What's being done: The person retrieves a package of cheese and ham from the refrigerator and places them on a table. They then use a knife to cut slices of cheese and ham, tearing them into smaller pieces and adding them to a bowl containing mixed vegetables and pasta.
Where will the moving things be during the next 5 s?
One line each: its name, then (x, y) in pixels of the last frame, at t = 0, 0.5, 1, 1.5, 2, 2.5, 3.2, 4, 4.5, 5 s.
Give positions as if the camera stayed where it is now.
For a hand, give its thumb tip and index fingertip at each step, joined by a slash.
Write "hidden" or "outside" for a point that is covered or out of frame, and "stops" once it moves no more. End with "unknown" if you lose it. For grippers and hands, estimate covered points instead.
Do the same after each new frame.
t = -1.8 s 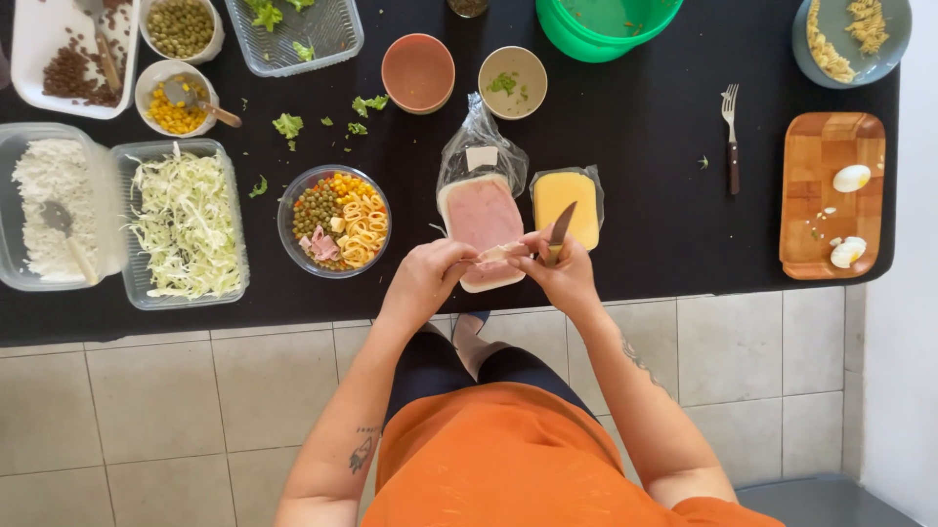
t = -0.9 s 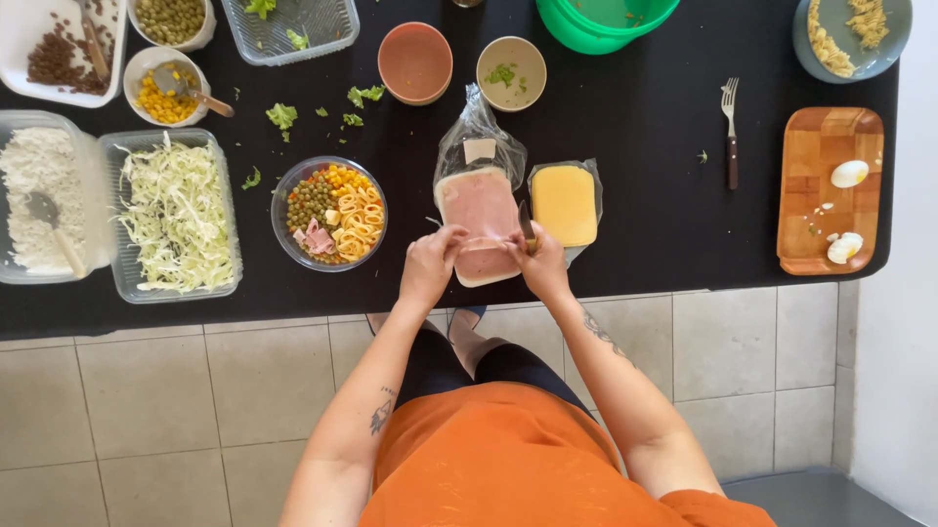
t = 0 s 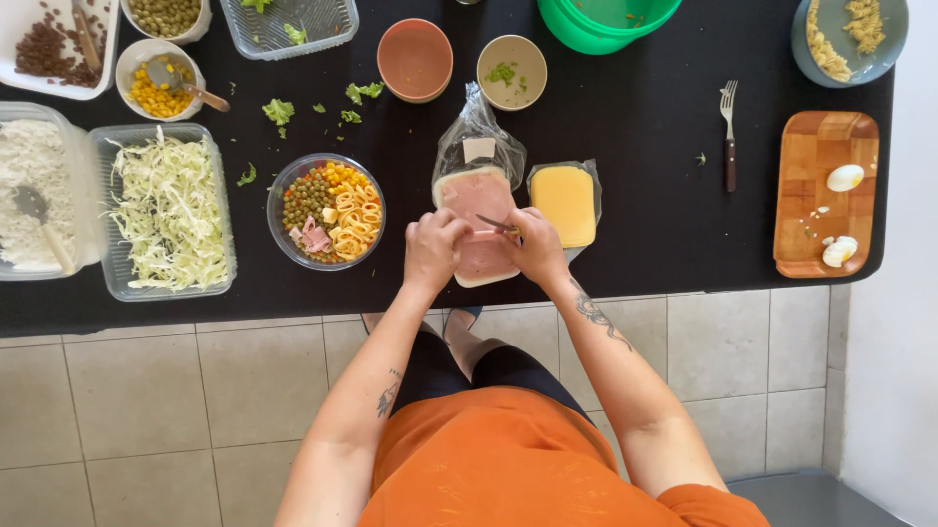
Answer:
small knife with wooden handle: (504, 227) (497, 210) (500, 186) (510, 161) (558, 171) (274, 226) (258, 244) (249, 247) stops
pink ham slice: (482, 234) (484, 219) (486, 198) (490, 170) (472, 156) (262, 260) (232, 240) (238, 244) (237, 234) (251, 237)
left hand: (466, 236)/(466, 236) (469, 221)/(468, 217) (471, 209)/(471, 198) (483, 192)/(481, 174) (462, 159)/(463, 155) (241, 256)/(258, 255) (214, 234)/(226, 238) (235, 222)/(245, 225) (225, 235)/(234, 228) (242, 230)/(243, 218)
right hand: (495, 237)/(515, 237) (495, 226)/(510, 221) (495, 204)/(506, 192) (505, 167)/(519, 164) (564, 189)/(553, 195) (276, 242)/(292, 266) (256, 228)/(255, 271) stops

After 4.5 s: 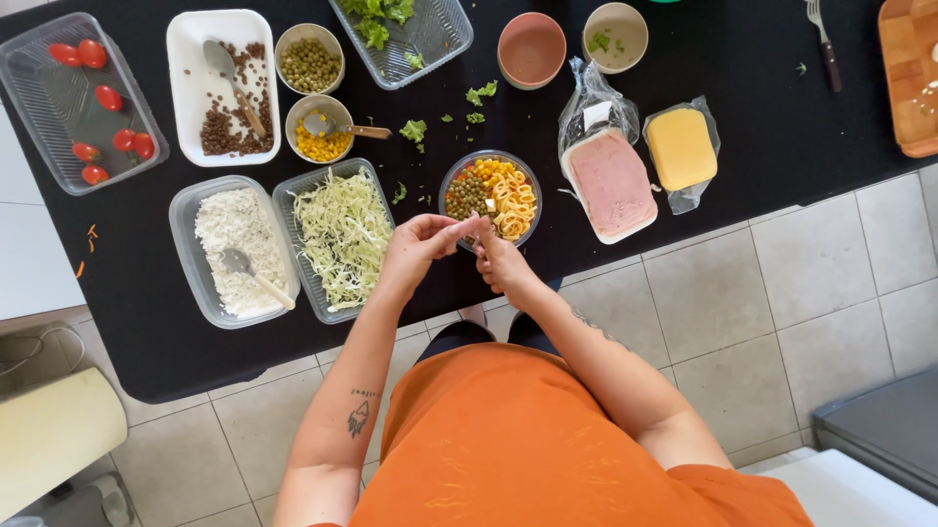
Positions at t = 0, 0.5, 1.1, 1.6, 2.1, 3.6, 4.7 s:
small knife with wooden handle: (479, 237) (474, 239) (463, 216) (484, 253) (522, 254) hidden (699, 133)
pink ham slice: (465, 227) (473, 228) (471, 224) (479, 218) (489, 226) (491, 223) hidden
left hand: (464, 228)/(459, 223) (471, 221)/(459, 215) (465, 217)/(442, 209) (457, 196)/(447, 198) (475, 220)/(477, 211) (497, 217)/(498, 217) (510, 217)/(498, 207)
right hand: (486, 213)/(481, 254) (479, 213)/(480, 253) (466, 214)/(472, 248) (478, 212)/(476, 248) (536, 194)/(508, 247) (535, 229)/(495, 218) (700, 161)/(704, 138)

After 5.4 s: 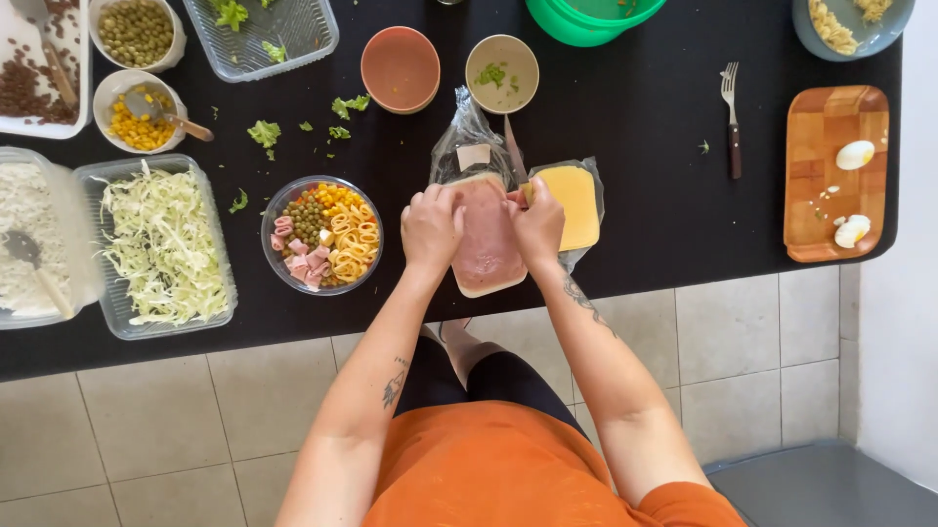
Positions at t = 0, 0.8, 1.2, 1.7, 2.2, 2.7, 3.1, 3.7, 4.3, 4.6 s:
small knife with wooden handle: (519, 165) (533, 149) (529, 156) (511, 162) (515, 200) (519, 186) (525, 184) (544, 235) (571, 254) (559, 199)
pink ham slice: (485, 233) (489, 226) (490, 226) (488, 223) (482, 223) (481, 218) (482, 216) (495, 266) (497, 285) (488, 244)
left hand: (462, 211)/(457, 200) (480, 198)/(477, 189) (495, 191)/(491, 186) (481, 201)/(493, 175) (451, 213)/(456, 186) (463, 204)/(459, 197) (451, 217)/(462, 198) (475, 270)/(479, 262) (476, 296)/(478, 287) (465, 245)/(468, 237)
right hand: (505, 205)/(520, 206) (499, 200)/(519, 192) (504, 198)/(520, 194) (500, 204)/(513, 201) (496, 234)/(513, 235) (497, 224)/(511, 227) (501, 223)/(517, 224) (502, 272)/(534, 270) (511, 294)/(552, 293) (504, 240)/(543, 243)

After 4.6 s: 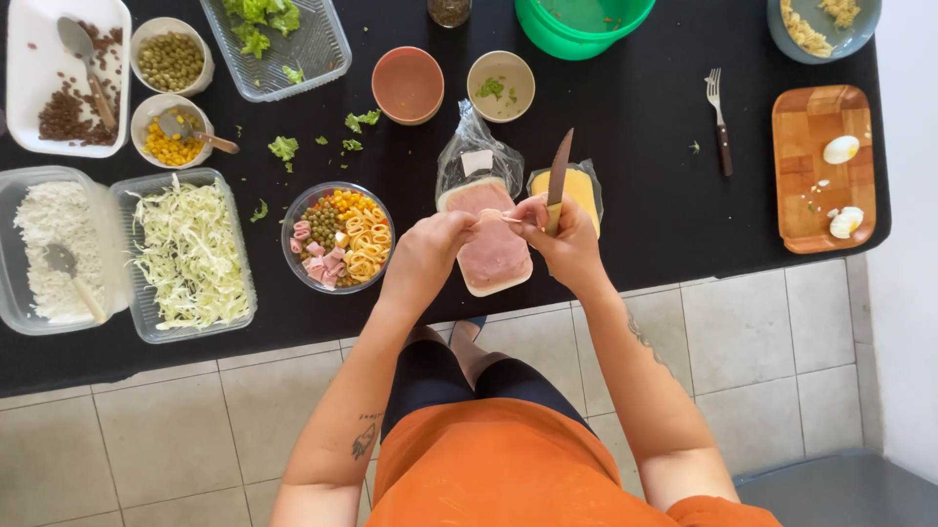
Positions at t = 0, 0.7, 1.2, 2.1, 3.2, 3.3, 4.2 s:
small knife with wooden handle: (557, 184) (514, 229) (499, 239) (492, 229) (492, 210) (500, 203) (504, 240)
pink ham slice: (494, 237) (492, 254) (488, 251) (487, 241) (490, 220) (493, 216) (431, 218)
left hand: (472, 235)/(475, 226) (477, 269)/(471, 253) (469, 258)/(466, 249) (481, 255)/(476, 238) (483, 226)/(479, 216) (485, 225)/(485, 216) (423, 231)/(424, 217)
right hand: (508, 225)/(544, 225) (507, 255)/(515, 253) (507, 256)/(511, 248) (499, 250)/(502, 234) (499, 225)/(500, 215) (501, 214)/(504, 204) (503, 235)/(491, 241)

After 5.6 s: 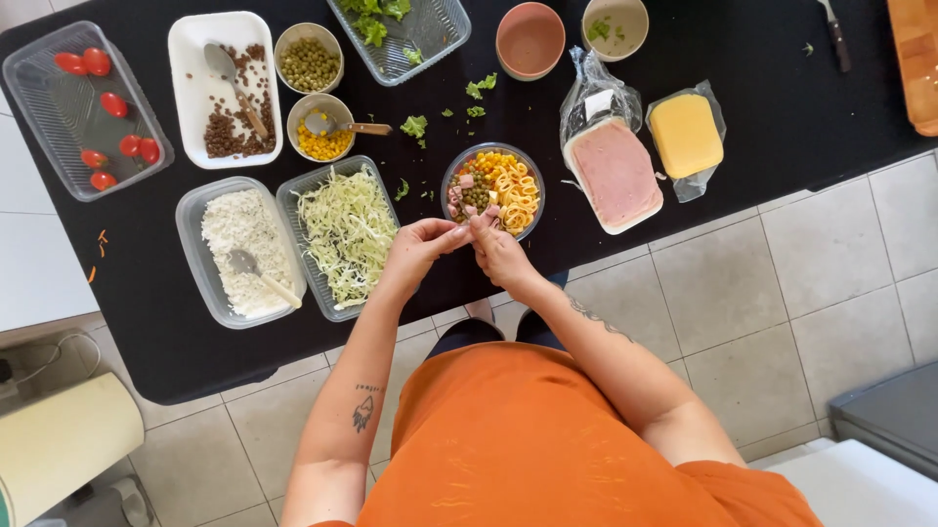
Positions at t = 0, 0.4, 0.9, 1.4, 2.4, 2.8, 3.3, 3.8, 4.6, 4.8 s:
small knife with wooden handle: (478, 234) (476, 233) (477, 238) (484, 233) (475, 234) (484, 244) (474, 233) (503, 247) (515, 177) (528, 175)
pink ham slice: (469, 227) (468, 225) (474, 222) (468, 224) (466, 224) (472, 218) (468, 223) (471, 215) (483, 215) (488, 217)
left hand: (469, 230)/(464, 226) (468, 225)/(460, 219) (475, 219)/(464, 214) (462, 224)/(456, 220) (469, 218)/(459, 214) (462, 216)/(450, 209) (465, 217)/(449, 213) (458, 206)/(457, 191) (478, 237)/(476, 232) (495, 253)/(498, 241)
right hand: (471, 201)/(481, 244) (472, 207)/(482, 246) (479, 208)/(482, 250) (483, 206)/(491, 247) (474, 209)/(482, 249) (484, 206)/(488, 247) (471, 213)/(482, 251) (521, 194)/(502, 247) (500, 201)/(510, 194) (515, 205)/(525, 197)

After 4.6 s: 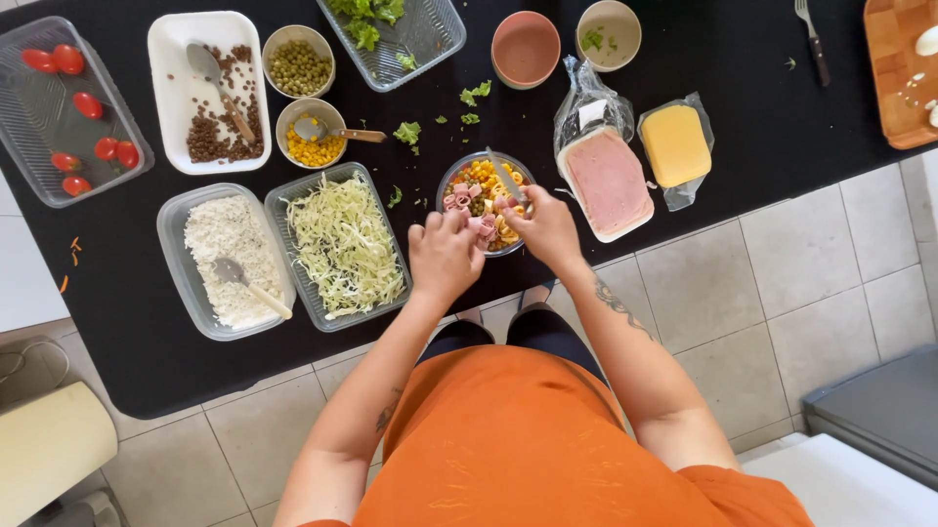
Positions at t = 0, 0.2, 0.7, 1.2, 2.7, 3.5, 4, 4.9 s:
small knife with wooden handle: (511, 187) (524, 186) (530, 205) (491, 199) (560, 180) (504, 176) (511, 171) (603, 192)
pink ham slice: (479, 225) (485, 228) (490, 228) (485, 234) (486, 221) (504, 223) stops
left hand: (474, 248)/(472, 242) (492, 264)/(495, 251) (484, 241)/(480, 222) (472, 240)/(465, 235) (466, 227)/(461, 201) (494, 205)/(486, 195) (493, 200)/(491, 192) (393, 258)/(386, 225)
right hand: (497, 212)/(507, 204) (512, 215)/(522, 207) (522, 235)/(531, 223) (493, 222)/(499, 200) (550, 212)/(551, 199) (519, 189)/(515, 178) (527, 189)/(530, 180) (594, 224)/(602, 208)

